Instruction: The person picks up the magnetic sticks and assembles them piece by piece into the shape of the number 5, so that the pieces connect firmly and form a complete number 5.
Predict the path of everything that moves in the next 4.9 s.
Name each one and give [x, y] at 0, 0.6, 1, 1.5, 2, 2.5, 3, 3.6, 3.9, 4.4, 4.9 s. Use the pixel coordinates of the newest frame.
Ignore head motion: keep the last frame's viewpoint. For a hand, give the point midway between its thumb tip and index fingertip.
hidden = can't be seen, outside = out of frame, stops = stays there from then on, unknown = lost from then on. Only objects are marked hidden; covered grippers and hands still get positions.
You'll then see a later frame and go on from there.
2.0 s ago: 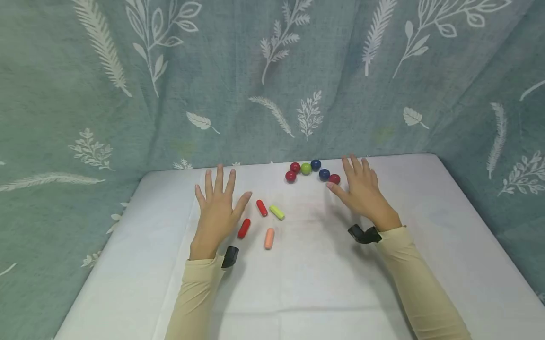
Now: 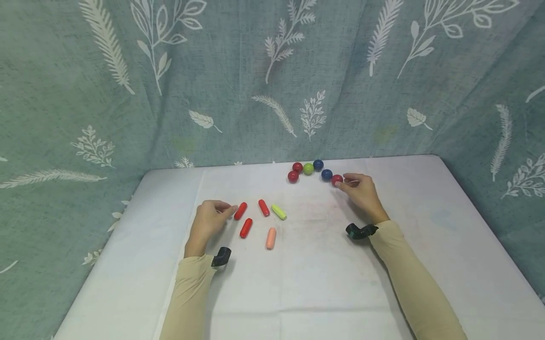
red magnetic stick: [241, 211] [241, 211] [240, 210] [240, 208] [244, 204] [252, 202] [264, 199] [283, 198] [287, 201] [293, 204] [297, 205]
red magnetic ball: [337, 180] [338, 179] [339, 180] [339, 182] [338, 186] [334, 188] [334, 191] [332, 194] [330, 196] [325, 199] [320, 203]
left hand: [223, 208] [228, 215] [228, 217] [227, 214] [230, 209] [237, 206] [249, 200] [268, 199] [271, 201] [279, 205] [282, 206]
right hand: [331, 179] [328, 179] [330, 180] [330, 182] [328, 186] [325, 188] [323, 190] [321, 194] [319, 196] [314, 199] [310, 203]

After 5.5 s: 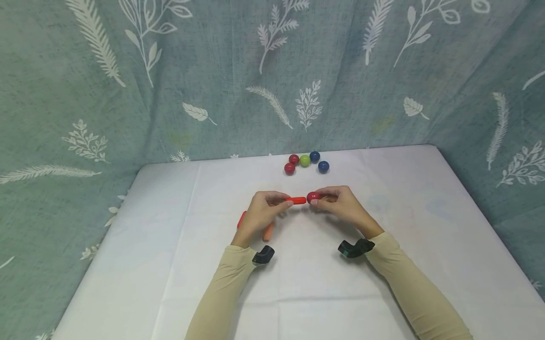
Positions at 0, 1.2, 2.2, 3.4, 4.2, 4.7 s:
left hand: [282, 201] [284, 202] [261, 182] [271, 158] [277, 167] [278, 169]

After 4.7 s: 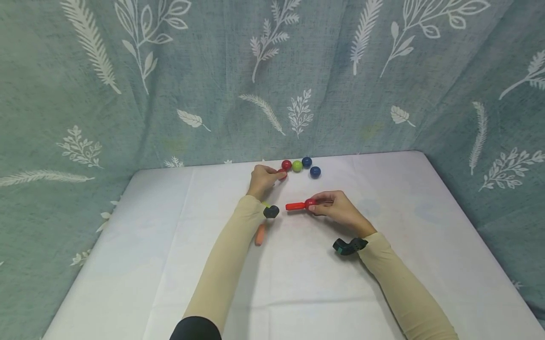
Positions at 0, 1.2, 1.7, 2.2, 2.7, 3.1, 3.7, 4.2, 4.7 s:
red magnetic ball: [282, 175] [274, 180] [275, 194] [278, 201] [279, 203] stops
left hand: [271, 174] [264, 181] [266, 193] [268, 200] [270, 204] stops

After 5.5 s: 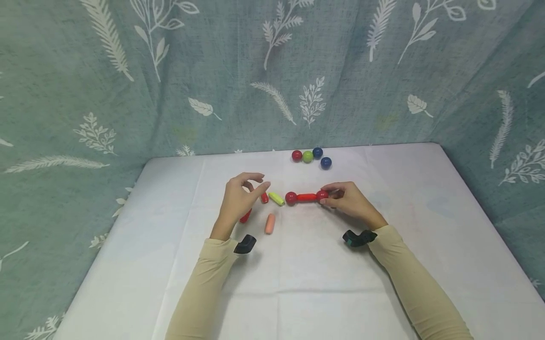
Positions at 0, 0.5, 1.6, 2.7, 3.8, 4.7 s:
red magnetic stick: [246, 216] [246, 216] [247, 214] [256, 213] [284, 211] [288, 212]
left hand: [257, 180] [238, 183] [238, 213] [246, 212] [274, 210] [278, 211]

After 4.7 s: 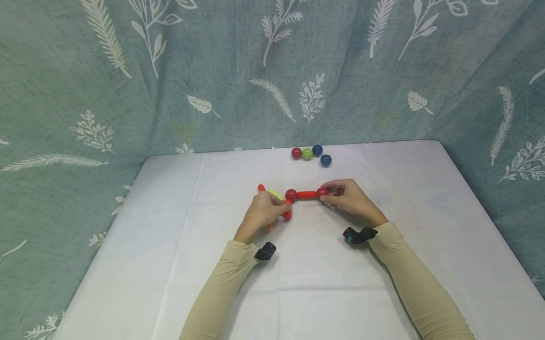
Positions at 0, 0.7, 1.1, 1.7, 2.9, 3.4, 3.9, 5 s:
left hand: [278, 209] [278, 210] [280, 210] [281, 211] [268, 172] [271, 145] [273, 141] [281, 148]

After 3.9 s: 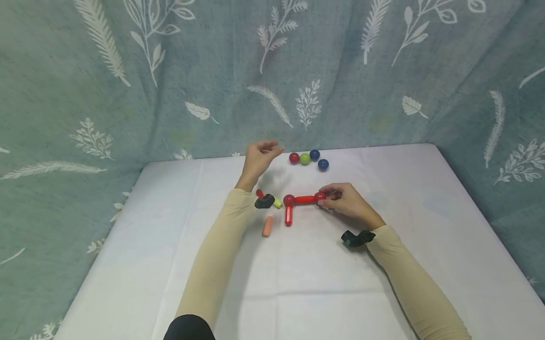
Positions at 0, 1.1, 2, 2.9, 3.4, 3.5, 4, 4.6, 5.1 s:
red magnetic ball: [294, 158] [294, 158] [294, 158] [291, 157] [283, 162] [281, 166] [275, 191] [277, 215] [282, 226]
left hand: [270, 146] [279, 153] [284, 157] [281, 156] [273, 162] [271, 166] [266, 191] [268, 214] [273, 227]
right hand: [309, 198] [308, 198] [309, 198] [309, 198] [308, 197] [308, 197] [308, 197] [307, 193] [292, 204]

